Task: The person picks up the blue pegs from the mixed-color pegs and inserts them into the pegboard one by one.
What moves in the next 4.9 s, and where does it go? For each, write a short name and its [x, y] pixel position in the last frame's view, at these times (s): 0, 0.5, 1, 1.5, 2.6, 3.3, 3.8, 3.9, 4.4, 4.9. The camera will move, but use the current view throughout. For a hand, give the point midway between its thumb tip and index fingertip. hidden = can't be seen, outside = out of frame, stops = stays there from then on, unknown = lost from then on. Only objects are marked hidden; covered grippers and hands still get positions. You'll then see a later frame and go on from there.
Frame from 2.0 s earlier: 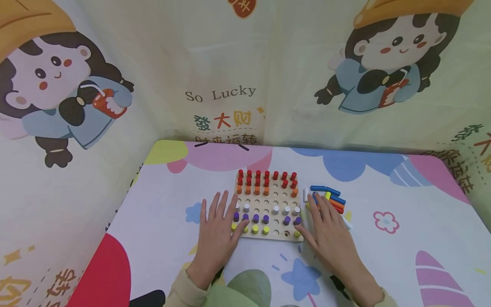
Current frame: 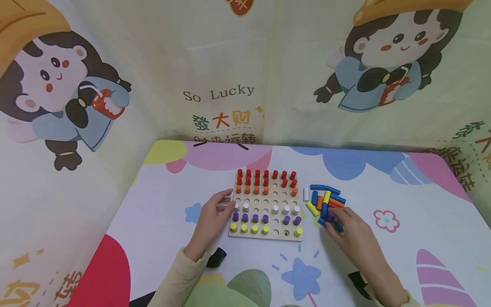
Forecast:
blue peg: [324, 223] [325, 223] [325, 223] [325, 224] [324, 224] [323, 220] [321, 217] [321, 217] [320, 214] [317, 210]
right hand: [329, 221] [326, 228] [325, 229] [324, 229] [322, 230] [320, 223] [320, 221] [319, 221] [320, 218] [318, 212]

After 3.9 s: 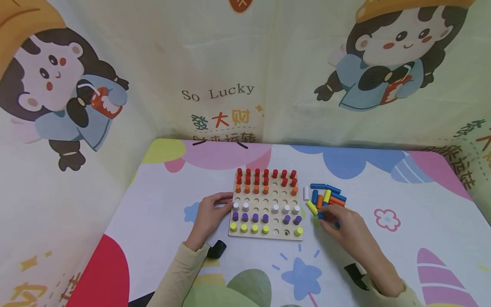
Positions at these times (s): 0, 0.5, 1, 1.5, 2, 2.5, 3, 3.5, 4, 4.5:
blue peg: [321, 217] [321, 214] [318, 210] [313, 206] [307, 202] [302, 200] [297, 198] [289, 196] [280, 195] [273, 194]
right hand: [320, 221] [320, 217] [318, 212] [314, 209] [308, 205] [302, 202] [296, 202] [289, 200] [279, 199] [271, 198]

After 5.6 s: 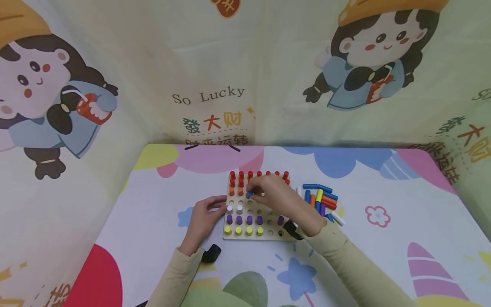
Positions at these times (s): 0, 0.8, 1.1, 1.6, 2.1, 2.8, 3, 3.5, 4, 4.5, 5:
blue peg: [249, 194] [238, 195] [234, 196] [231, 196] stops
right hand: [248, 198] [236, 200] [232, 200] [227, 200] [226, 201] [226, 202] [226, 203] [227, 203] [227, 204] [228, 200] [233, 196]

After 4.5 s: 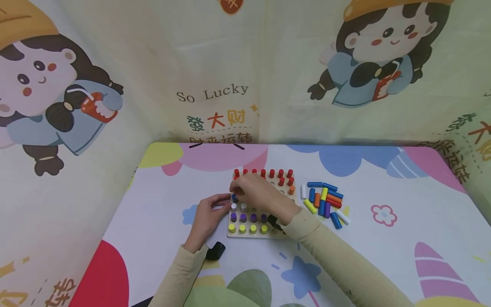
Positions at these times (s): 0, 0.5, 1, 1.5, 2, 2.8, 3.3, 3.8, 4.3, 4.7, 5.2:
right hand: [231, 197] [236, 193] [246, 192] [259, 189] [274, 184] [293, 182] [302, 184] [305, 186] [307, 189] stops

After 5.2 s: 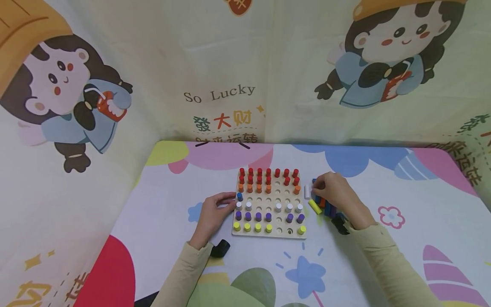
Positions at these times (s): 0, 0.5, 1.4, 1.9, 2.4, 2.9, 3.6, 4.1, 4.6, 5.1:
blue peg: [317, 197] [317, 197] [317, 191] [310, 189] [304, 188] [294, 190] [281, 189] [274, 189] [269, 190] [262, 192]
right hand: [313, 192] [313, 189] [314, 186] [309, 184] [301, 183] [289, 187] [277, 186] [269, 186] [264, 188] [257, 191]

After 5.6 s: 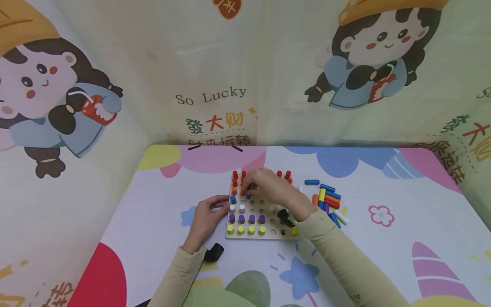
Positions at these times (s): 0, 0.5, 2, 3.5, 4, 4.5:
right hand: [244, 196] [241, 201] [240, 204] [270, 190] [280, 188] [288, 186]

